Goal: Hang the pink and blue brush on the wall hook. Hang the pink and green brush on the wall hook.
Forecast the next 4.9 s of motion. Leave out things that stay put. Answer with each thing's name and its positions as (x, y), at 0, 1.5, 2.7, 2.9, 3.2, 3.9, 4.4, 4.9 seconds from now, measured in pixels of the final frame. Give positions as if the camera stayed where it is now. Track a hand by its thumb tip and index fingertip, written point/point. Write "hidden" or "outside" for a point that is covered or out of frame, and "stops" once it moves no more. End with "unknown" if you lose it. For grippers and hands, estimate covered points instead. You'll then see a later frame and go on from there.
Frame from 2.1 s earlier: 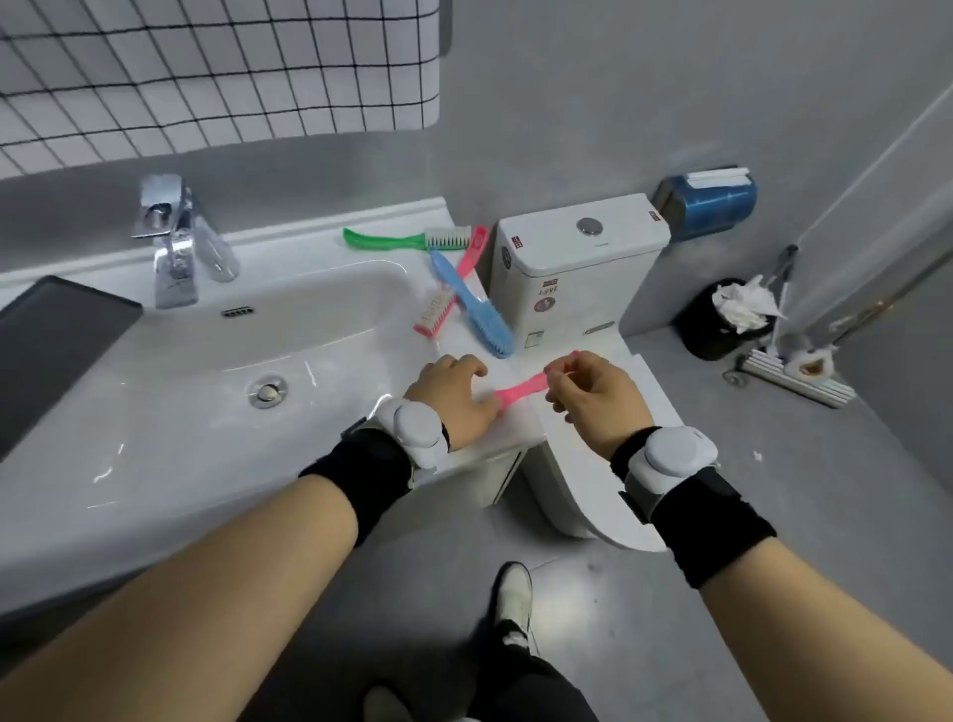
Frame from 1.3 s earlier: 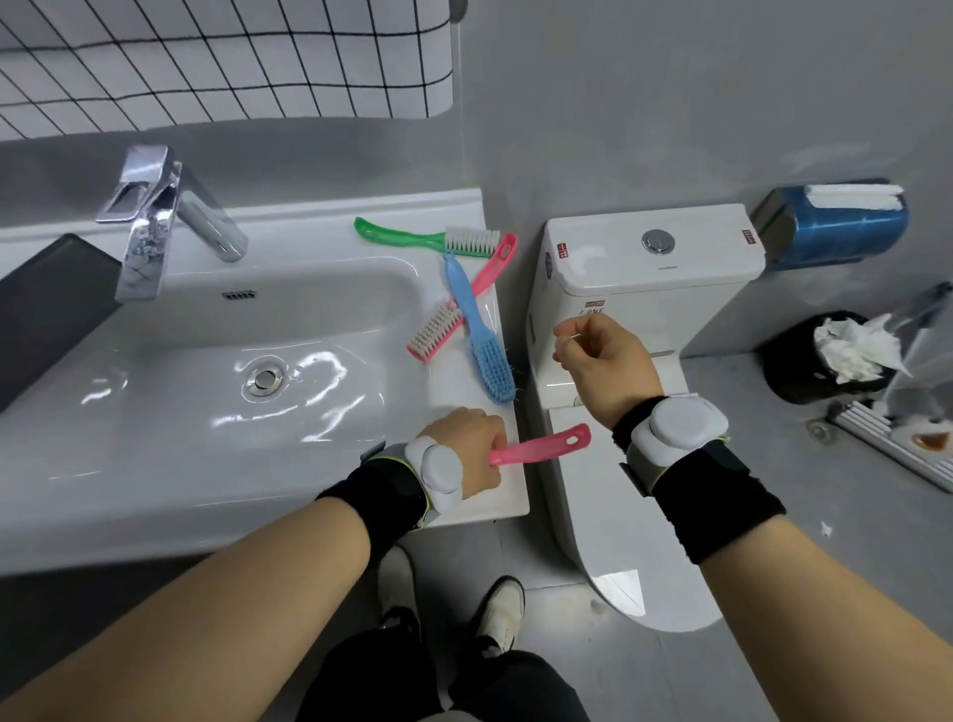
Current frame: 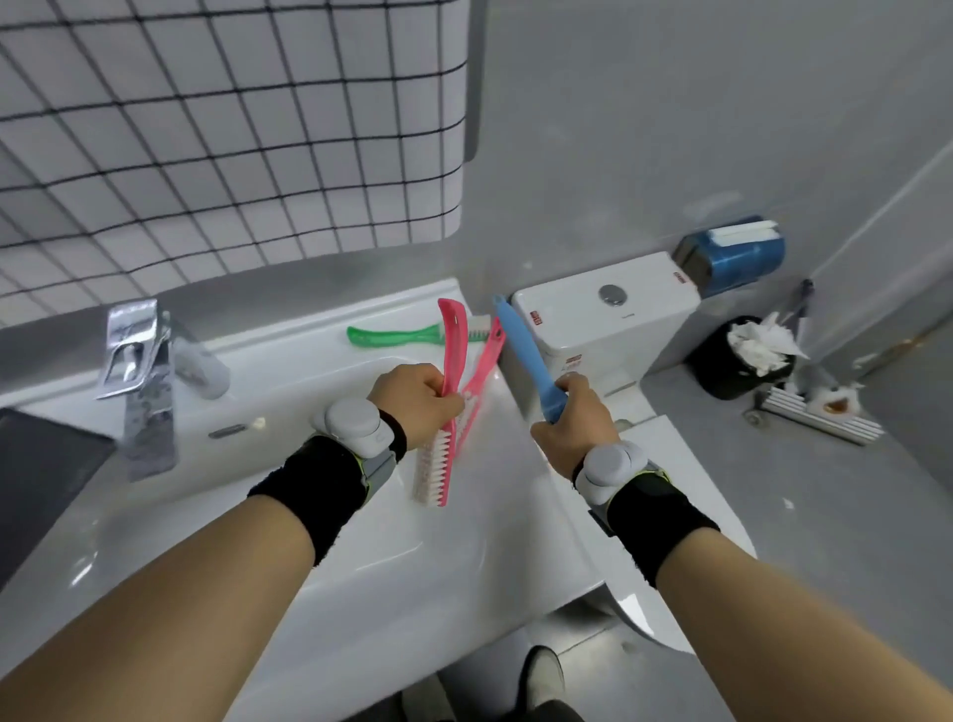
pink scrub brush: (448, 399) outside outside outside stops
blue scrub brush: (536, 369) outside outside stops
pink scrub brush: (479, 380) (479, 380) (479, 380) (479, 380) (479, 380) (479, 380) (479, 380) (367, 392)
left hand: (460, 396)/(449, 405) outside outside outside (572, 105)/(569, 140) (442, 392)/(435, 389) (475, 418)/(449, 397) (370, 430)/(360, 418)
right hand: (544, 422)/(554, 390) outside outside outside (600, 62)/(596, 40) (499, 356)/(505, 377) (513, 362)/(507, 362) (446, 332)/(435, 311)

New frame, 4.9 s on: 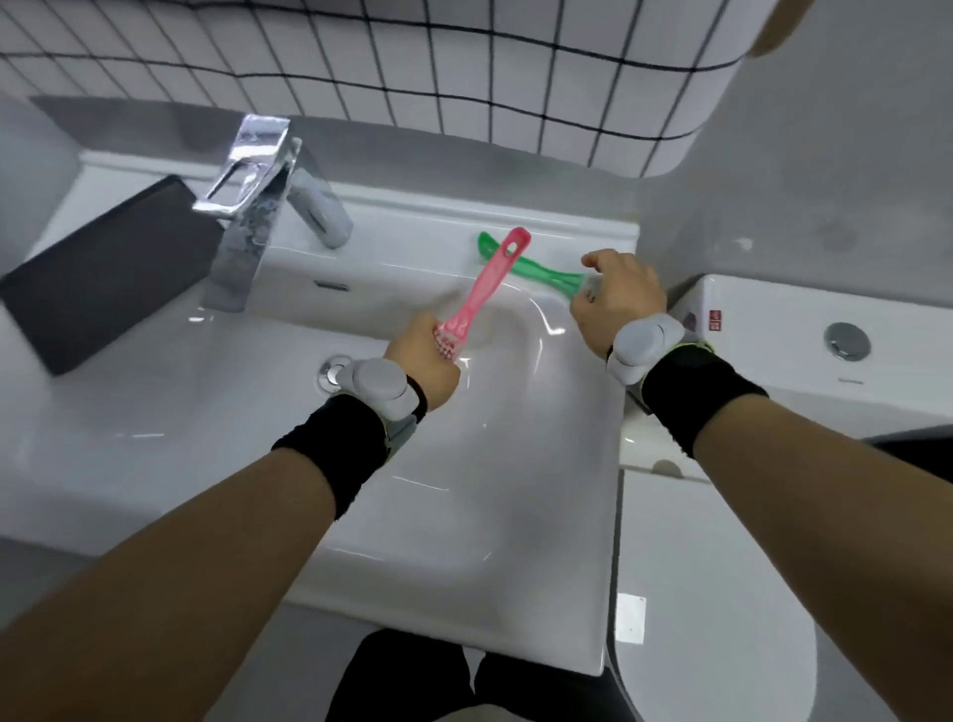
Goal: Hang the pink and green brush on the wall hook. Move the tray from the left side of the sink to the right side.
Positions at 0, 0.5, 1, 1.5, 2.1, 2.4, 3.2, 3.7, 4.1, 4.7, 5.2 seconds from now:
pink scrub brush: (463, 320) (430, 320) (595, 329) outside hidden hidden hidden hidden hidden hidden hidden
green scrub brush: (557, 278) (562, 291) (723, 353) outside hidden hidden hidden hidden hidden hidden hidden
left hand: (445, 363)/(442, 345) (422, 367)/(414, 348) (592, 370)/(571, 350) outside unknown
right hand: (587, 293)/(589, 260) (579, 311)/(579, 275) (704, 383)/(718, 366) outside unknown

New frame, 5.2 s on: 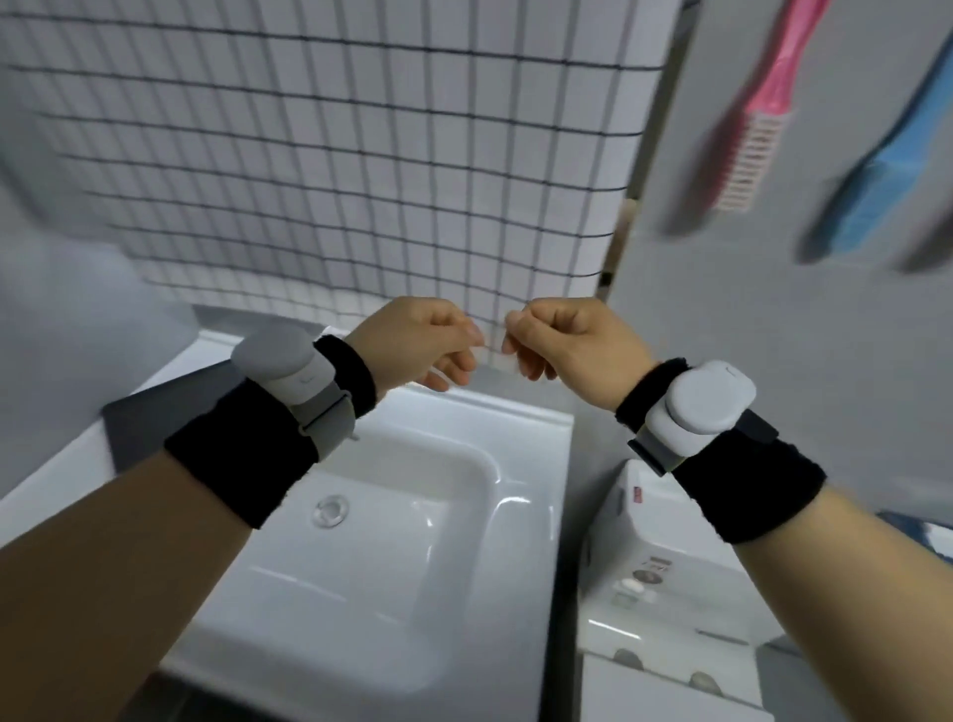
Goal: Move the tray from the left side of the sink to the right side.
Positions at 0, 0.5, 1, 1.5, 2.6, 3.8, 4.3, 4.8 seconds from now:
dark gray ribbed tray: (171, 414) (171, 414) (171, 414) (158, 408) (157, 406) (428, 479) (470, 457) (480, 453)
left hand: (474, 337)/(479, 348) (124, 437)/(126, 447) (0, 494)/(24, 481) (78, 457)/(72, 444) (74, 431)/(80, 410) (337, 466)/(333, 418) (407, 446)/(403, 419) (416, 443)/(418, 418)
right hand: (509, 315)/(512, 359) (169, 418)/(171, 460) (151, 445)/(123, 452) (195, 394)/(215, 382) (191, 398)/(232, 377) (482, 514)/(533, 502) (514, 478)/(535, 480) (521, 482)/(533, 476)

